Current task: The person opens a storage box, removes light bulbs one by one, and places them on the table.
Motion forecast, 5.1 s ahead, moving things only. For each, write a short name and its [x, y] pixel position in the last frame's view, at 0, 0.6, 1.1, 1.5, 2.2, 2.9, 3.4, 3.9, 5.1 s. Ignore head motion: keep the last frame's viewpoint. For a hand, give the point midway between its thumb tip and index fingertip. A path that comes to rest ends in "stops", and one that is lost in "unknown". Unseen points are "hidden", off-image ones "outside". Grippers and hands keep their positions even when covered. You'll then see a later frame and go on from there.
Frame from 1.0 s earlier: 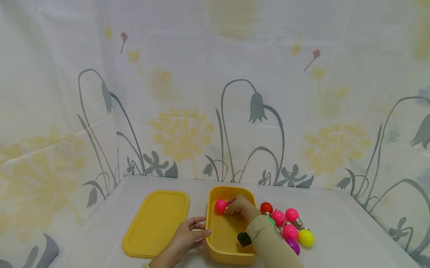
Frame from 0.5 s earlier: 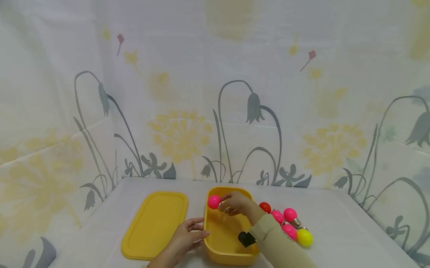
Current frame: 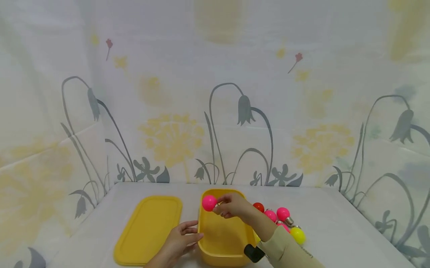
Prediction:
pink light bulb: [211, 203] [222, 215] [238, 229] [255, 231] [285, 233] [294, 240] [292, 246] stops
left hand: [203, 227] [203, 227] [203, 227] [203, 227] [203, 227] [203, 228] [203, 227] [191, 222] unknown
right hand: [216, 206] [227, 217] [243, 228] [260, 231] [289, 235] [299, 244] [296, 248] [304, 234] unknown

